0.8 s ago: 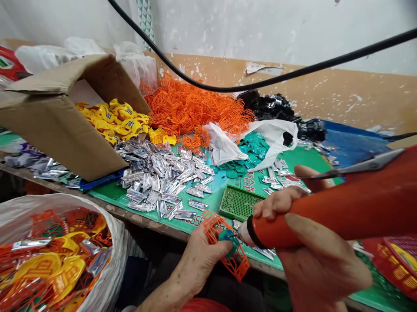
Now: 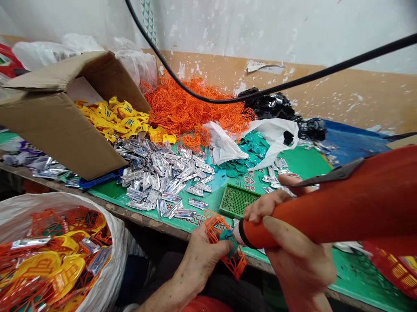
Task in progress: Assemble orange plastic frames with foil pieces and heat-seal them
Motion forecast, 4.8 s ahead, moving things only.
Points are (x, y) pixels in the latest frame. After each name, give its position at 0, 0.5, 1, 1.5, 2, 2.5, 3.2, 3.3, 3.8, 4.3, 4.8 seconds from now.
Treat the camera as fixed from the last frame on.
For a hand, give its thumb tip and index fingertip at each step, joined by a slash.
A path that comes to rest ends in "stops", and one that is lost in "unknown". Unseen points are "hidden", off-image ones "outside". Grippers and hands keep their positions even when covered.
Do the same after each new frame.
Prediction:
orange electric screwdriver: (336, 208) (362, 202) (321, 156) (311, 157) (309, 157) (331, 156) (367, 208) (365, 207) (357, 210) (363, 213) (366, 215)
orange plastic frame with teal piece: (225, 243) (229, 242) (235, 249) (236, 244) (231, 239) (230, 239) (225, 236) stops
left hand: (238, 244)/(231, 232) (239, 249)/(237, 234) (239, 245)/(240, 237) (237, 237)/(238, 224) (234, 236)/(234, 221) (235, 241)/(234, 223) (227, 236)/(225, 223) (227, 236)/(225, 223) (227, 236)/(224, 222) (229, 237)/(227, 222) (229, 239)/(230, 226)
right hand: (263, 211)/(283, 181) (282, 208)/(301, 181) (282, 161)/(292, 155) (275, 162)/(281, 161) (273, 163)/(281, 158) (290, 161)/(299, 158) (321, 212)/(332, 167) (319, 213)/(335, 169) (312, 217)/(333, 184) (318, 219)/(327, 173) (310, 221)/(322, 179)

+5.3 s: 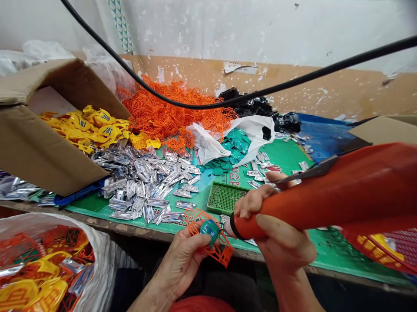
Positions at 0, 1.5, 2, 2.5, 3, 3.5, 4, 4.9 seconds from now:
orange electric screwdriver: hidden (286, 147) (287, 147) (330, 154) hidden hidden hidden hidden
left hand: (215, 236)/(215, 224) (214, 234)/(215, 221) (212, 228)/(213, 220) (215, 230)/(213, 222) (213, 230)/(214, 223) (211, 228)/(212, 223) (212, 227)/(213, 222) (213, 228)/(208, 217)
right hand: (254, 212)/(272, 177) (250, 161)/(255, 161) (250, 161)/(255, 155) (277, 171)/(285, 160) (282, 213)/(281, 168) (273, 213)/(274, 168) (258, 215)/(265, 173) (228, 210)/(236, 208)

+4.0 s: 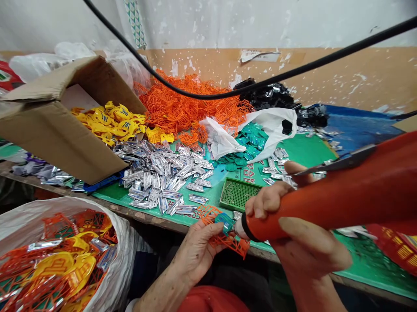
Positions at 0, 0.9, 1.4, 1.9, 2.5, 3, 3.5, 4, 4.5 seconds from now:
orange plastic frame with teal piece: (223, 229) (222, 229) (205, 233) (197, 230) (200, 229) (204, 228) (212, 235) (211, 241) (208, 237)
silver foil piece: hidden hidden hidden hidden (258, 227) (257, 234) (232, 240) (231, 230) (224, 225)
left hand: (226, 223)/(227, 217) (227, 224)/(221, 212) (206, 230)/(205, 218) (199, 227)/(198, 216) (199, 224)/(201, 215) (208, 222)/(211, 214) (221, 230)/(229, 219) (223, 230)/(231, 221) (218, 230)/(226, 220)
right hand: (283, 214)/(293, 169) (247, 207)/(256, 206) (290, 147)/(301, 139) (259, 227)/(259, 222) (259, 229)/(257, 226) (262, 234)/(260, 239) (234, 247)/(235, 249) (228, 238)/(232, 224) (223, 230)/(225, 225)

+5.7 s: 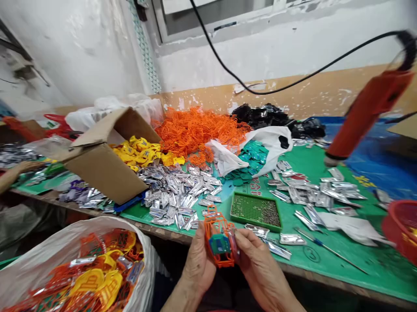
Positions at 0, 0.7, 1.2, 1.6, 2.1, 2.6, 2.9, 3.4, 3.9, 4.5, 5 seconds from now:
orange plastic frame with teal piece: (220, 240) (228, 246) (229, 235) (233, 235) (236, 247) (236, 246) (238, 245) (246, 239) (244, 243) (234, 249) (235, 257)
silver foil piece: (233, 244) (225, 248) (234, 245) (235, 253) (242, 268) (241, 271) (244, 268) (246, 258) (243, 260) (241, 268) (236, 267)
left hand: (204, 218)/(217, 218) (231, 247)/(240, 239) (228, 247)/(237, 241) (232, 260)/(238, 245) (231, 276)/(243, 264) (228, 275)/(239, 263) (230, 270)/(246, 261) (230, 258)/(239, 251) (228, 262)/(240, 262) (228, 264)/(238, 269) (244, 274)/(251, 288)
right hand: (236, 232)/(232, 236) (232, 252)/(227, 249) (246, 251)/(244, 252) (248, 256)/(245, 259) (254, 272)/(254, 276) (256, 271)/(251, 275) (258, 271)/(254, 271) (261, 265)/(252, 259) (260, 266)/(251, 260) (248, 267)/(243, 267) (241, 263)/(250, 275)

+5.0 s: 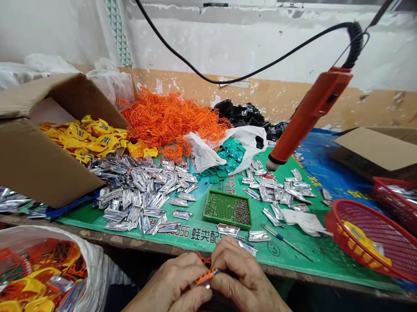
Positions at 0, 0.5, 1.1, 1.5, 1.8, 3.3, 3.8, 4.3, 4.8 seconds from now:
orange electric screwdriver: (308, 116) (308, 116) (308, 116) (308, 116) (288, 129) (262, 161) (292, 150) (293, 201) (276, 204)
orange plastic frame with teal piece: (205, 269) (209, 272) (203, 266) (205, 253) (202, 251) (203, 244) (204, 252) (203, 269) (201, 268)
silver foil piece: (205, 282) (209, 277) (206, 263) (204, 252) (202, 244) (201, 241) (205, 243) (207, 255) (207, 256)
left hand: (213, 290)/(220, 304) (214, 281)/(222, 296) (210, 269)/(220, 288) (205, 256)/(213, 273) (205, 247)/(218, 247) (205, 243)/(210, 234) (210, 246)/(222, 244) (214, 259)/(226, 257) (212, 262)/(225, 260)
right hand: (212, 277)/(220, 287) (213, 268)/(220, 282) (205, 262)/(205, 269) (314, 166)/(344, 151) (279, 122)/(263, 131) (240, 171)/(245, 168) (258, 167)/(264, 153) (258, 208)/(267, 174) (249, 216)/(255, 176)

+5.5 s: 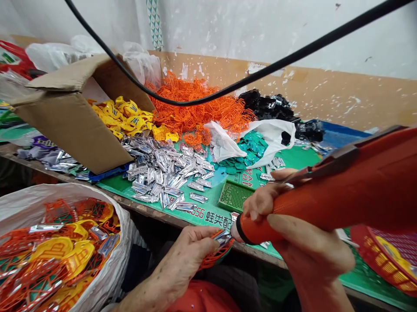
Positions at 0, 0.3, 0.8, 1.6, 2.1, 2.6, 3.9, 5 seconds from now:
orange electric screwdriver: (336, 191) (348, 194) (355, 165) (319, 167) (315, 168) (312, 167) (336, 143) (352, 125)
orange plastic frame with teal piece: (217, 250) (215, 251) (213, 225) (213, 225) (214, 224) (215, 226) (216, 225) (212, 224)
silver foil piece: (222, 237) (221, 239) (214, 215) (211, 213) (211, 212) (212, 216) stops
left hand: (231, 244)/(241, 242) (228, 246)/(239, 241) (220, 216)/(224, 210) (219, 215)/(215, 211) (219, 211)/(213, 214) (219, 213)/(213, 215) (225, 208)/(222, 204) (219, 207)/(222, 205)
right hand: (265, 210)/(277, 178) (266, 216)/(282, 179) (296, 171)/(311, 156) (275, 177)/(280, 175) (271, 177)/(276, 177) (269, 176)/(276, 176) (276, 170)/(285, 164) (263, 175)/(270, 179)

